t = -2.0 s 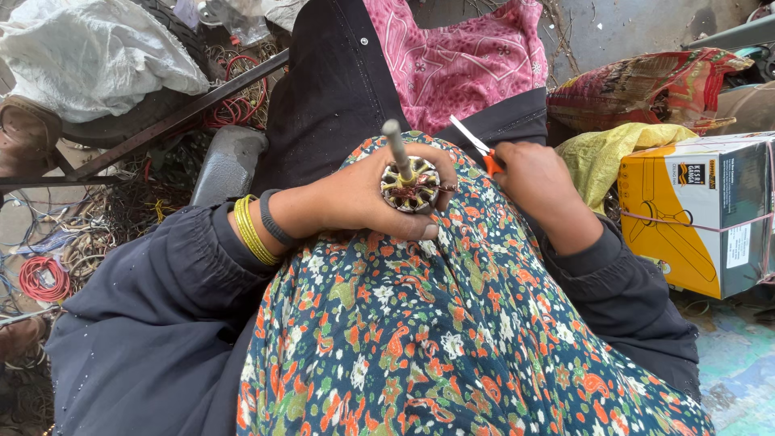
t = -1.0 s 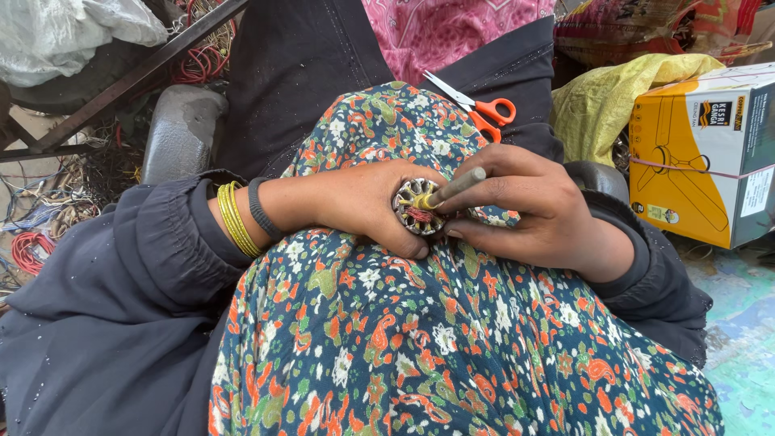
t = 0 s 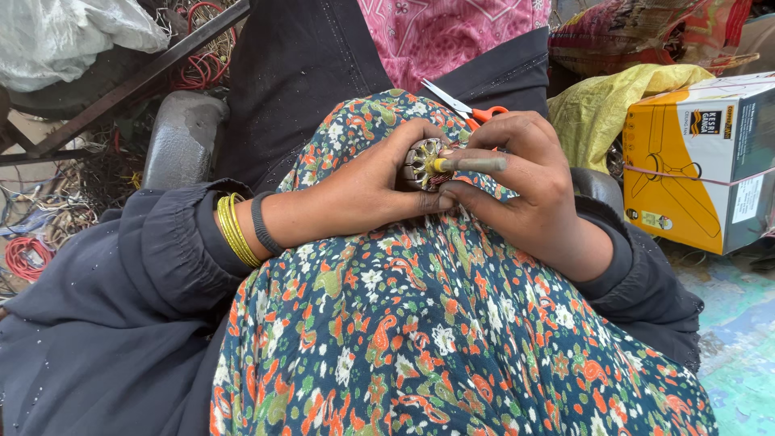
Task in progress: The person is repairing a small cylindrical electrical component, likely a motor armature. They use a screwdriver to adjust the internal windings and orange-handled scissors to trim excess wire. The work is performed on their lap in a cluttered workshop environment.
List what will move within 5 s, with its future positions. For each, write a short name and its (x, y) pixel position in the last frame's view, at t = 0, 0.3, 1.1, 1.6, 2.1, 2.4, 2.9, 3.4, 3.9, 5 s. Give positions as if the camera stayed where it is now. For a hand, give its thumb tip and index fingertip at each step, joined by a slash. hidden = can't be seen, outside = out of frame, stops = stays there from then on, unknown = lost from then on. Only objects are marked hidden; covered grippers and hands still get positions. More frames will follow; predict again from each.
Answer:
motor armature with metal shaft: (429, 165) (427, 159) (429, 150) (434, 158) (432, 147) (417, 142) (400, 134) (402, 144) (400, 140) (395, 137)
orange-handled scissors: (469, 114) (469, 114) (469, 114) (469, 114) (469, 114) (480, 118) (475, 116) (521, 115) (478, 193) (461, 187)
left hand: (450, 203)/(449, 155) (446, 194)/(443, 122) (443, 183)/(438, 118) (441, 194)/(444, 132) (441, 188)/(436, 120) (444, 183)/(448, 114) (440, 172)/(434, 109) (428, 176)/(431, 113) (422, 169)/(423, 99) (409, 160)/(400, 116)
right hand: (451, 189)/(450, 160) (448, 189)/(460, 169) (444, 177)/(450, 157) (455, 177)/(448, 167) (470, 171)/(499, 139) (514, 143)/(516, 104) (490, 136)/(490, 106) (515, 117)/(510, 82) (498, 214)/(483, 159) (472, 218)/(467, 172)

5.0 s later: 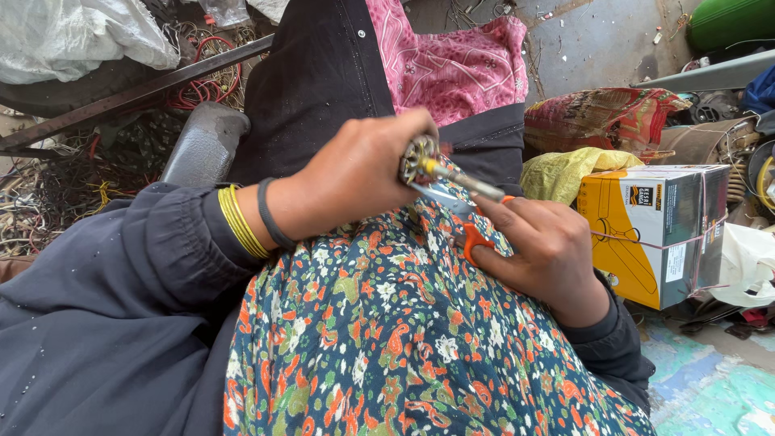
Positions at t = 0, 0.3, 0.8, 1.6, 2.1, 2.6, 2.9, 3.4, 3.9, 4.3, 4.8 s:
motor armature with metal shaft: (421, 162) (422, 160) (427, 153) (407, 182) (410, 152) (417, 161) (421, 193) (416, 170) (412, 173) (415, 177) (415, 182)
orange-handled scissors: (470, 213) (472, 204) (466, 207) (468, 214) (463, 192) (463, 196) (467, 234) (459, 206) (459, 206) (484, 211) (481, 216)
left hand: (430, 184)/(429, 145) (442, 192)/(443, 148) (444, 182)/(447, 132) (417, 235)/(427, 175) (427, 190)/(435, 150) (433, 201)/(444, 149) (427, 234)/(450, 189) (438, 206)/(447, 161) (440, 206)/(448, 165) (438, 209)/(452, 160) (429, 216)/(447, 175)
right hand: (475, 242)/(477, 200) (474, 226)/(482, 185) (471, 238)/(476, 189) (493, 242)/(476, 198) (471, 219)/(476, 174) (472, 218)/(475, 178) (483, 274)/(456, 221) (474, 230)/(474, 181) (465, 223)/(478, 180) (499, 238)/(497, 188) (498, 249)/(496, 197)

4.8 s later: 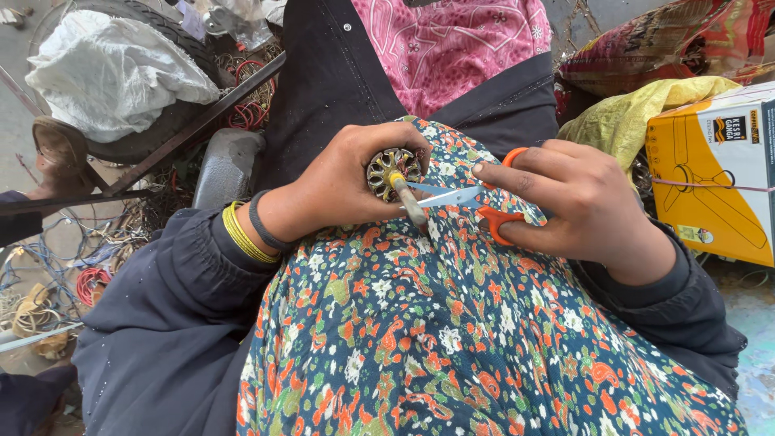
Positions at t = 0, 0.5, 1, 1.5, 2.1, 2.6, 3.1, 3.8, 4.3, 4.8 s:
motor armature with metal shaft: (394, 174) (402, 196) (401, 213) (402, 214) (386, 208) (387, 180) (389, 196) (389, 185) (396, 188) (398, 195)
orange-handled scissors: (477, 197) (473, 220) (504, 230) (490, 240) (467, 247) (451, 224) (468, 236) (455, 220) (473, 232) (479, 239)
left hand: (415, 206)/(425, 162) (412, 226)/(429, 179) (427, 253)/(439, 217) (416, 250)/(438, 201) (417, 236)/(420, 195) (427, 212)/(426, 167) (422, 194)/(427, 168) (420, 221)/(420, 179) (418, 220)/(431, 157) (419, 228)/(427, 185)
right hand: (504, 229)/(486, 175) (510, 244)/(475, 198) (532, 270)/(475, 221) (529, 279)/(472, 231) (497, 291)/(456, 243) (466, 268)/(445, 211) (508, 273)/(457, 244) (465, 259)/(454, 213) (503, 273)/(468, 243) (514, 283)/(471, 256)

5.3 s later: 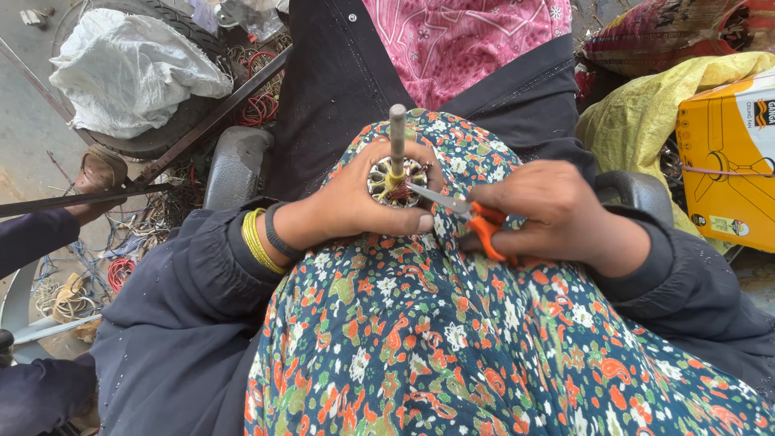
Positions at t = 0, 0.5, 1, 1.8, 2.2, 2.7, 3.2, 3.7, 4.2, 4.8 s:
motor armature with metal shaft: (397, 182) (393, 192) (385, 169) (407, 205) (388, 171) (398, 187) (400, 178) (401, 143) (404, 133) (406, 164)
orange-handled scissors: (470, 213) (469, 220) (484, 210) (467, 230) (529, 126) (521, 120) (509, 124) (442, 163) (450, 150) (506, 120)
left hand: (426, 225)/(435, 183) (422, 230)/(428, 198) (429, 182)/(415, 152) (430, 240)/(441, 199) (433, 204)/(427, 164) (443, 216)/(438, 175) (441, 205)/(432, 163) (445, 164)/(426, 126) (446, 154)/(433, 126) (441, 202)/(439, 165)
right hand: (476, 247)/(475, 202) (482, 245)/(467, 207) (497, 235)/(483, 181) (487, 278)/(457, 227) (535, 151)/(561, 109) (532, 143)/(536, 121) (511, 155)/(532, 122) (440, 184)/(452, 154) (462, 180)/(475, 107) (495, 135)/(491, 108)

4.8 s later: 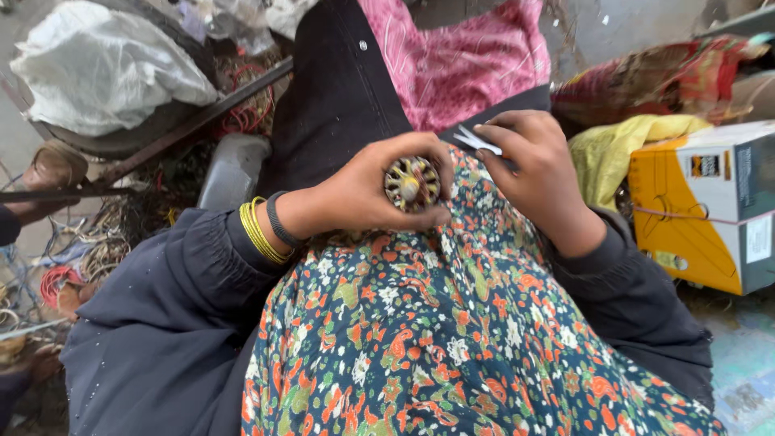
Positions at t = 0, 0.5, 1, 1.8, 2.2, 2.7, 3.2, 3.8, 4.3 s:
motor armature with metal shaft: (412, 183) (424, 232) (429, 234) (424, 240) (427, 243) (426, 231) (430, 187) stops
left hand: (442, 221)/(443, 185) (434, 271)/(458, 232) (438, 272)/(459, 230) (429, 273)/(454, 233) (432, 280)/(460, 235) (436, 270)/(460, 231) (446, 223)/(448, 168) (450, 220)/(450, 165) (444, 211)/(448, 161)
right hand: (485, 162)/(484, 137) (448, 239)/(443, 221) (442, 242)/(449, 223) (448, 255)/(442, 236) (452, 253)/(451, 234) (467, 234)/(459, 218) (445, 216)/(451, 179) (453, 218)/(455, 198) (445, 206)/(455, 191)

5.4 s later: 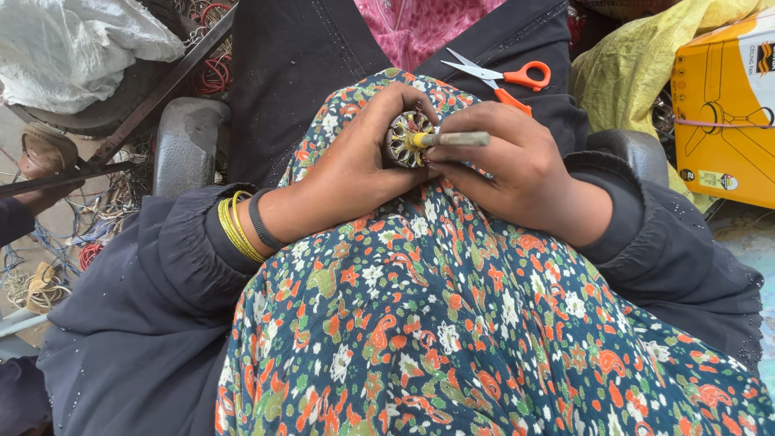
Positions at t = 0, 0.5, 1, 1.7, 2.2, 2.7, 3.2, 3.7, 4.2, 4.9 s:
motor armature with metal shaft: (411, 139) (375, 138) (366, 157) (368, 164) (368, 162) (367, 150) (368, 168) (377, 178) (363, 136) (385, 133)
orange-handled scissors: (496, 79) (501, 82) (500, 80) (480, 210) (479, 209) (483, 197) (463, 201) (463, 187) (533, 91) (471, 98)
left hand: (438, 172)/(432, 110) (423, 168)/(407, 119) (416, 183)/(403, 138) (397, 205)/(404, 149) (390, 193)/(405, 144) (380, 178)/(384, 123) (385, 209)/(396, 154) (389, 234)/(425, 176) (402, 168)/(392, 117) (411, 164)/(403, 99)
right hand: (434, 170)/(432, 147) (525, 95)/(517, 66) (519, 114)/(518, 71) (516, 243)/(474, 191) (515, 251)/(479, 196) (516, 247)/(486, 193) (486, 242)/(458, 194) (493, 202)/(459, 159) (543, 124)/(564, 66) (483, 113)/(473, 89)

